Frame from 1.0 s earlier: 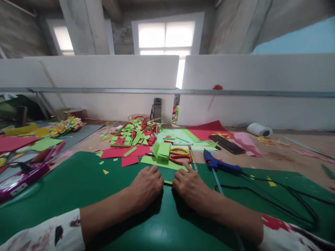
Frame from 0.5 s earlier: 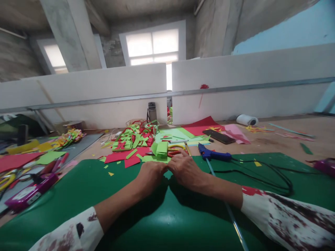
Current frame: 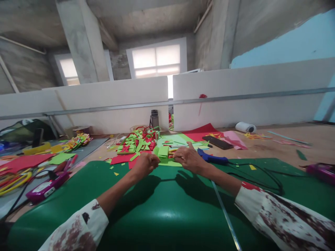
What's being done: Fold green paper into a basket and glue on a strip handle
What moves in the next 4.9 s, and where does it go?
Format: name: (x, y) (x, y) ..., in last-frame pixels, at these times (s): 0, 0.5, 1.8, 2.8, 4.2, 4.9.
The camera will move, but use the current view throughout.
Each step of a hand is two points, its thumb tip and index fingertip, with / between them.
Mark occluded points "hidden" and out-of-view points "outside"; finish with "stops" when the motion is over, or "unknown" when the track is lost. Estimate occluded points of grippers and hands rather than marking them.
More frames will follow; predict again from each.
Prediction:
narrow folded green paper strip: (165, 158) (167, 158) (174, 154) (175, 162) (145, 159) (132, 156)
left hand: (157, 162)/(158, 168) (166, 161)/(166, 158) (170, 159)/(171, 160) (167, 168)/(171, 170) (136, 158)/(141, 161) (159, 168)/(159, 165)
right hand: (175, 157)/(178, 164) (171, 157)/(172, 158) (178, 157)/(176, 161) (180, 161)/(178, 167) (184, 157)/(182, 163) (181, 164)/(182, 167)

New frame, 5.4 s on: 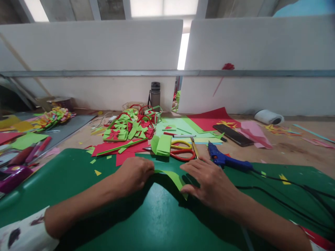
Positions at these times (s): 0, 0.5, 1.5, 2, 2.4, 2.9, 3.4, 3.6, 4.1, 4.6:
wide green paper strip: (166, 174) (154, 192) (158, 191) (161, 183) (162, 186) stops
left hand: (151, 170)/(149, 178) (153, 183)/(144, 189) (149, 195)/(156, 192) (159, 185)/(158, 193) (155, 184)/(154, 196) (155, 184)/(151, 193) (153, 184)/(150, 191) stops
right hand: (180, 185)/(180, 172) (183, 178)/(177, 168) (185, 185)/(187, 197) (184, 182)/(185, 193) (184, 188)/(186, 195) (184, 187)/(190, 196) (185, 186)/(190, 195) (185, 186)/(189, 194) (185, 185)/(189, 194) (188, 187)/(193, 196)

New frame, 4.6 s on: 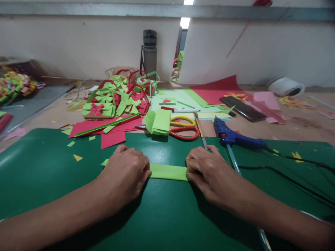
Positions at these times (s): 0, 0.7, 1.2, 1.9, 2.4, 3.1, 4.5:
left hand: (147, 168)/(143, 175) (147, 169)/(142, 177) (144, 169)/(141, 177) (144, 169)/(141, 175) (145, 168)/(141, 175) (146, 165)/(144, 170) (144, 172)/(156, 180)
right hand: (191, 170)/(197, 180) (186, 170)/(195, 182) (187, 169)/(192, 181) (186, 169)/(192, 181) (186, 170)/(193, 181) (187, 169)/(175, 170) (218, 187)/(195, 182)

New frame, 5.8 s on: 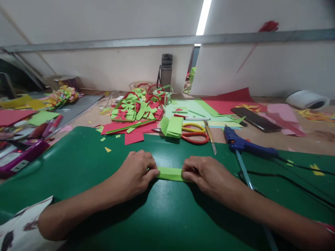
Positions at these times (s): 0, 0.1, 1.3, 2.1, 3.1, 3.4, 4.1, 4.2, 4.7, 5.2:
wide green paper strip: (166, 174) (166, 174) (164, 174) (172, 174) (168, 173) (170, 174) (183, 174) (183, 173) (185, 172) (182, 159)
left hand: (158, 171)/(155, 178) (157, 169)/(153, 176) (152, 168)/(147, 175) (159, 182)/(182, 182) (120, 171)/(133, 175) (156, 189)/(163, 180) (178, 186)/(170, 183) (177, 184)/(171, 182) (180, 172)/(176, 178) (164, 155)/(167, 161)
right hand: (185, 174)/(190, 181) (186, 175)/(189, 181) (186, 174)/(190, 181) (188, 172)/(190, 180) (187, 172)/(191, 178) (186, 171)/(190, 178) (200, 186)/(198, 191) (200, 183)/(198, 189) (194, 175)/(189, 178) (204, 157)/(198, 164)

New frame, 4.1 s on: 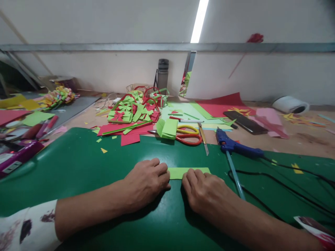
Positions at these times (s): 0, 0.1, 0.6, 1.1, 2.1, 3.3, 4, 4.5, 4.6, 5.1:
wide green paper strip: (177, 173) (177, 172) (178, 171) (176, 158) (183, 160) (169, 153) (167, 166) (166, 168) (166, 167) (170, 170)
left hand: (172, 185)/(164, 182) (171, 183)/(165, 181) (174, 171)/(170, 177) (158, 155)/(161, 161) (176, 158)/(175, 164) (150, 148)/(149, 157) (157, 163)/(157, 167) (159, 165)/(157, 175) (159, 164)/(156, 173) (156, 163)/(151, 171)
right hand: (192, 184)/(191, 189) (193, 181)/(191, 187) (186, 173)/(182, 176) (195, 156)/(191, 163) (194, 161)/(188, 169) (201, 154)/(197, 160) (186, 169)/(186, 174) (190, 167)/(190, 178) (189, 167)/(191, 177) (192, 167)/(196, 177)

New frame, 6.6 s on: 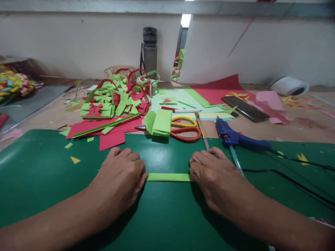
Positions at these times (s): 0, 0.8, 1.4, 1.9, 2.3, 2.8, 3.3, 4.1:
left hand: (145, 169)/(137, 178) (145, 169)/(136, 180) (145, 177)/(162, 174) (146, 180)/(165, 179) (145, 179)/(165, 179) (148, 181)/(166, 179) (143, 175)/(158, 173) (163, 176)/(165, 172)
right hand: (202, 182)/(195, 182) (199, 177)/(195, 180) (189, 177)/(174, 172) (185, 188)/(168, 178) (211, 185)/(194, 179) (187, 186)/(171, 179) (216, 182)/(208, 182) (173, 180)/(171, 179)

